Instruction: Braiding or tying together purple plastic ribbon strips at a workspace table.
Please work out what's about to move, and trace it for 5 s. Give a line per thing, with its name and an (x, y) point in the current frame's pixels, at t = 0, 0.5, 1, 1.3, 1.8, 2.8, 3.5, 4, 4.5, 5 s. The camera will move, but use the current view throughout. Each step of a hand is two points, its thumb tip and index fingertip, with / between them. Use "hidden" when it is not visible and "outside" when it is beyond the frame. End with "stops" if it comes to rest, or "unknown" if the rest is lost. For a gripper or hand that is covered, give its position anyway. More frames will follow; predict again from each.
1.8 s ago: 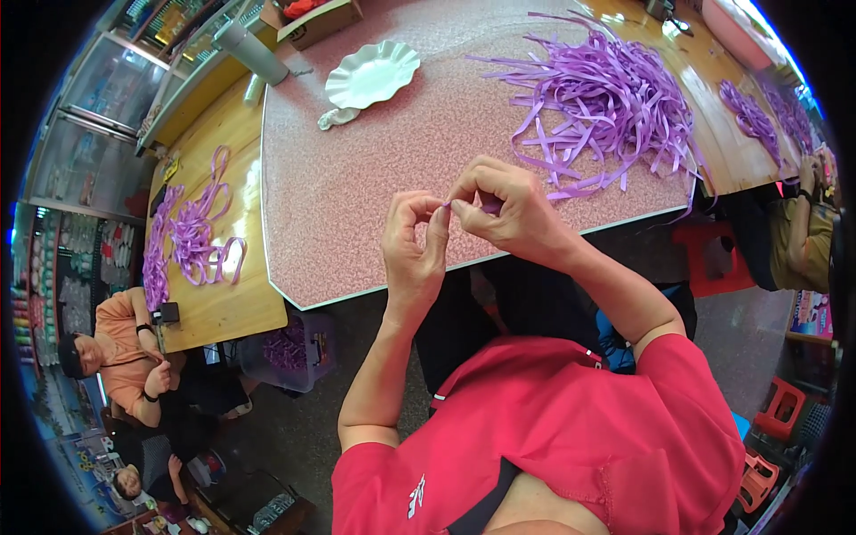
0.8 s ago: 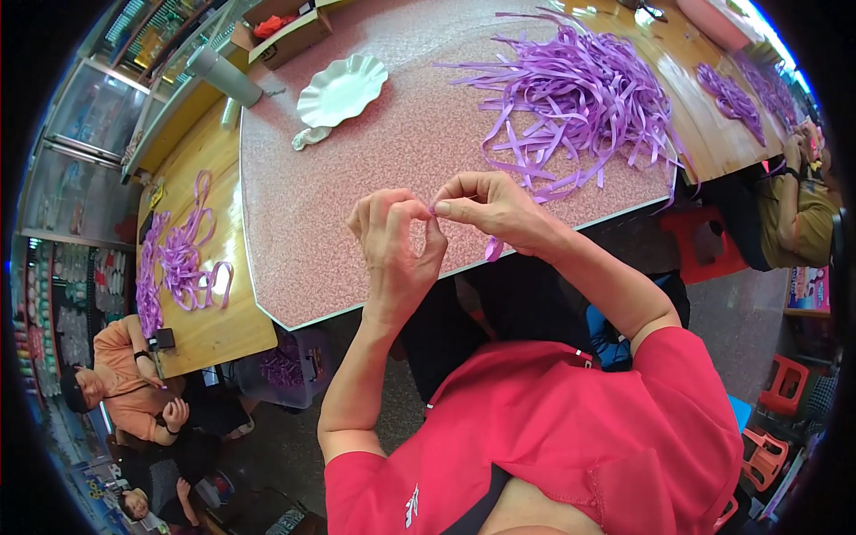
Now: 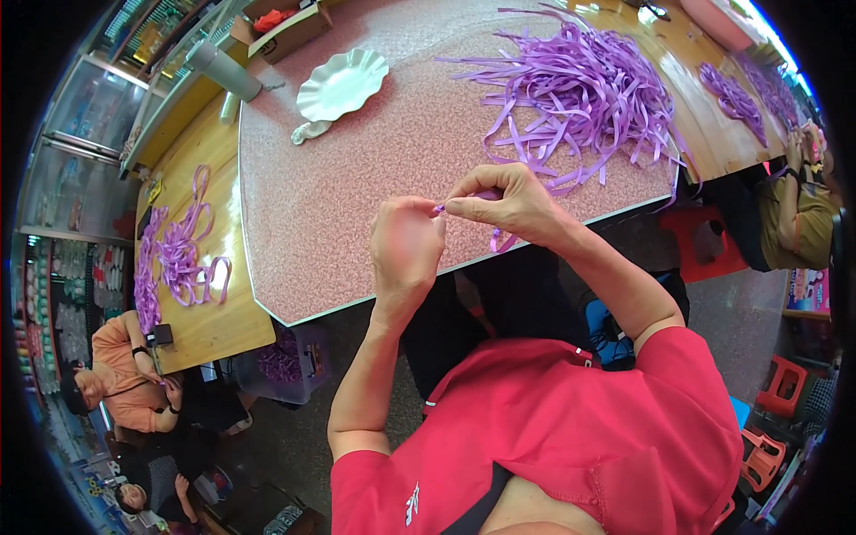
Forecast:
purple ribbon strip with end clasps: (487, 198) (485, 198) (490, 206) (491, 206) (475, 243) (494, 150) (412, 231) (426, 232) (432, 223) (442, 219)
left hand: (437, 221)/(428, 212) (442, 223)/(433, 208) (432, 225)/(432, 217) (437, 233)/(432, 218) (426, 260)/(420, 256) (341, 248)/(342, 244) (382, 241)/(389, 239) (397, 242)/(404, 244) (392, 235)/(399, 230) (408, 235)/(403, 231)
right hand: (450, 207)/(451, 205) (450, 211)/(450, 207) (457, 218)/(459, 217) (459, 218)/(461, 217) (450, 254)/(454, 254) (653, 70)/(647, 65) (443, 228)/(440, 220) (411, 246)/(403, 226) (425, 231)/(418, 223) (424, 232)/(423, 223)

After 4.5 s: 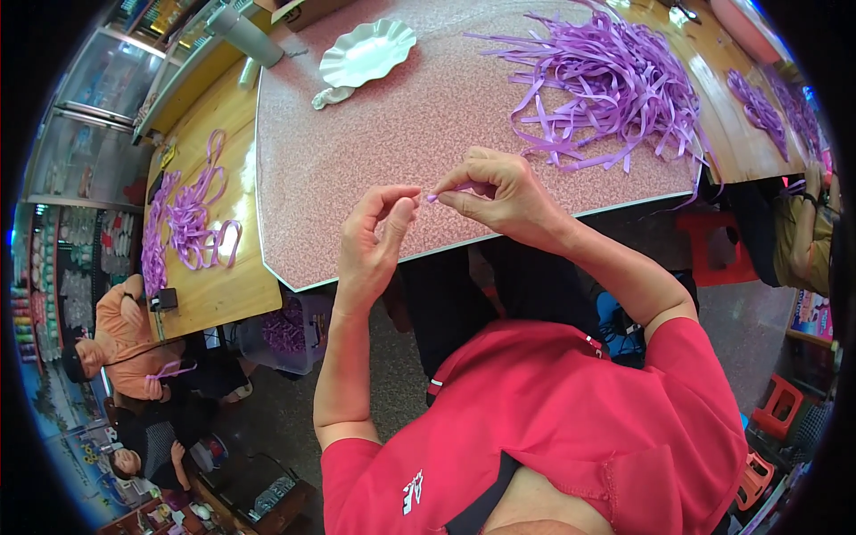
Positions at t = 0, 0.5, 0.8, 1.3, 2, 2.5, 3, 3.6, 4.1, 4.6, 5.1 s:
purple ribbon strip with end clasps: (455, 191) (465, 188) (428, 193) (438, 189) (435, 210) (440, 210) (453, 197) (440, 193) (440, 184) (440, 187) (454, 189)
left hand: (412, 200)/(420, 196) (428, 201)/(424, 197) (406, 212)/(413, 217) (430, 211)/(431, 205) (417, 198)/(423, 196) (439, 217)/(435, 205) (432, 205)/(431, 201) (440, 203)/(431, 196) (440, 210)/(430, 204) (435, 201)/(433, 189) (437, 189)/(418, 177)
right hand: (448, 198)/(440, 190) (446, 200)/(446, 190) (451, 190)/(450, 184) (438, 194)/(442, 202) (452, 206)/(442, 199) (451, 210)/(445, 202) (450, 206)/(450, 198) (448, 194)/(448, 205) (447, 182)/(444, 190) (449, 183)/(440, 183) (456, 175)/(462, 192)

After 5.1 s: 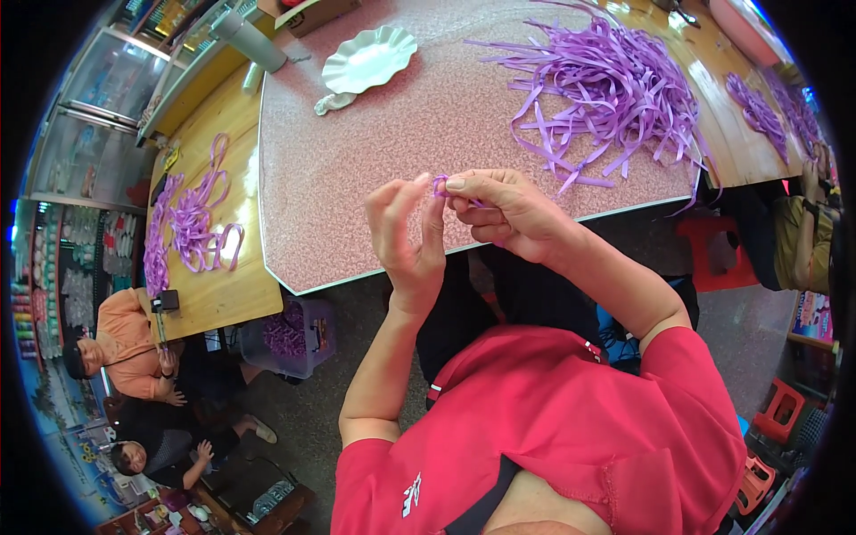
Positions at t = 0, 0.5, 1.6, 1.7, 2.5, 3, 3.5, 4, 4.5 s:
purple ribbon strip with end clasps: (452, 195) (455, 188) (488, 193) (489, 192) (491, 193) (492, 205) (494, 206) (448, 208) (497, 169)
left hand: (436, 196)/(417, 183) (444, 199)/(430, 196) (456, 209)/(447, 204) (456, 209)/(448, 204) (456, 210)/(447, 204) (448, 217)/(444, 209) (460, 217)/(451, 218) (332, 217)/(348, 234) (419, 205)/(405, 170)
right hand: (455, 181)/(460, 199) (458, 194)/(450, 185) (470, 204)/(467, 197) (471, 204)/(467, 198) (476, 206)/(476, 202) (474, 214)/(480, 211) (469, 216)/(474, 212) (494, 190)/(483, 175) (576, 162)/(574, 147)

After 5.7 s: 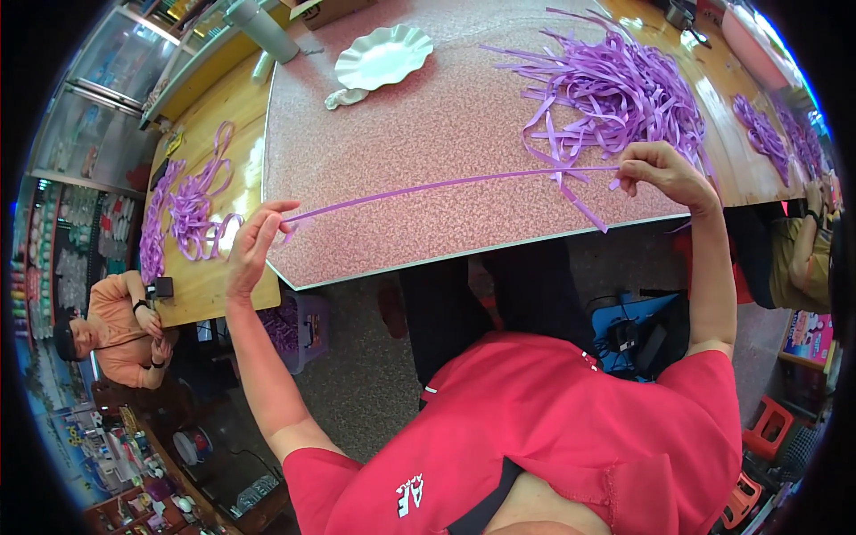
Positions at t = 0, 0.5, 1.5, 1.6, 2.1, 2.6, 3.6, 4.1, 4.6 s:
purple ribbon strip with end clasps: (448, 182) (451, 180) (464, 176) (462, 176) (455, 177) (516, 150) (511, 210) stops
left hand: (273, 214)/(290, 219) (234, 199)/(232, 196) (540, 195)/(563, 165) (543, 202)/(560, 163) (524, 183)/(552, 158) (341, 153)/(357, 138) (500, 198)/(496, 195) (483, 196)/(486, 185) (482, 200)/(485, 188)
right hand: (623, 165)/(621, 177) (636, 155)/(626, 152) (572, 205)/(559, 187) (578, 200)/(564, 183) (590, 200)/(580, 188) (732, 197)/(725, 182) (502, 189)/(492, 175) (504, 188)/(499, 179) (516, 185)/(502, 175)

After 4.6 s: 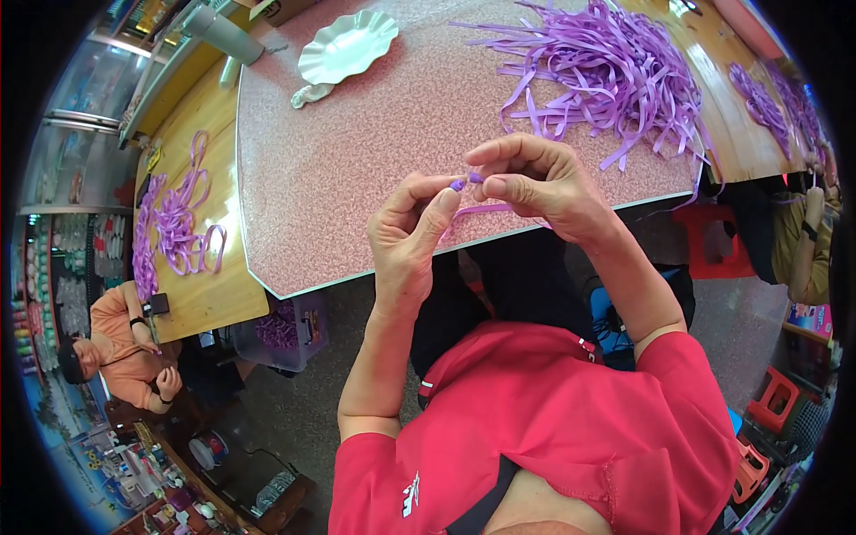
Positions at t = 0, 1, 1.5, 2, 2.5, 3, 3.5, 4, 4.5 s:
purple ribbon strip with end clasps: (484, 207) (478, 200) (485, 203) (479, 192) (480, 192) (486, 200) (487, 192) stops
left hand: (453, 199)/(456, 184) (463, 197)/(465, 191) (474, 203)/(471, 196) (476, 200)/(477, 193) (478, 204)/(473, 195) (482, 212)/(476, 200) (483, 214)/(476, 203) (478, 207)/(475, 200) (486, 205)/(482, 185)
right hand: (490, 180)/(474, 169) (485, 190)/(476, 181) (494, 192)/(487, 185) (494, 190)/(482, 182) (494, 195)/(484, 182) (499, 203)/(489, 189) (509, 201)/(501, 206) (504, 190)/(494, 200) (509, 195)/(497, 197)

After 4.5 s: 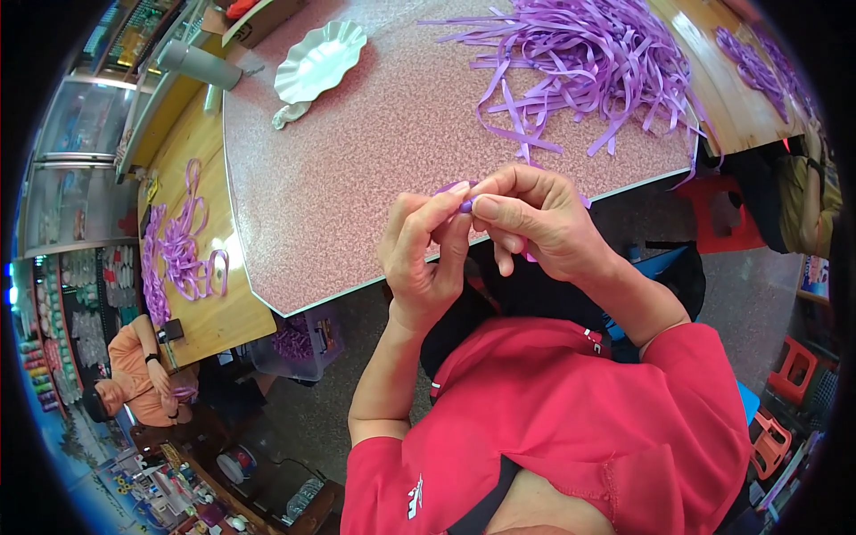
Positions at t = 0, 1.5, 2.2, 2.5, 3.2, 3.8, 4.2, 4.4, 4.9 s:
purple ribbon strip with end clasps: (465, 198) (459, 173) (463, 179) (466, 173) (473, 167) (475, 167) (469, 167) stops
left hand: (465, 211)/(456, 192) (448, 228)/(438, 215) (443, 232)/(445, 226) (435, 251)/(442, 232) (436, 245)/(451, 230) (453, 223)/(456, 235) (445, 221)/(458, 217) (445, 225)/(461, 223) (465, 232)/(463, 222)
right hand: (485, 200)/(474, 202) (468, 231)/(452, 212) (467, 238)/(460, 220) (467, 240)/(458, 225) (469, 239)/(464, 224) (482, 228)/(471, 221) (475, 231)/(463, 213) (481, 233)/(470, 211) (487, 237)/(478, 221)

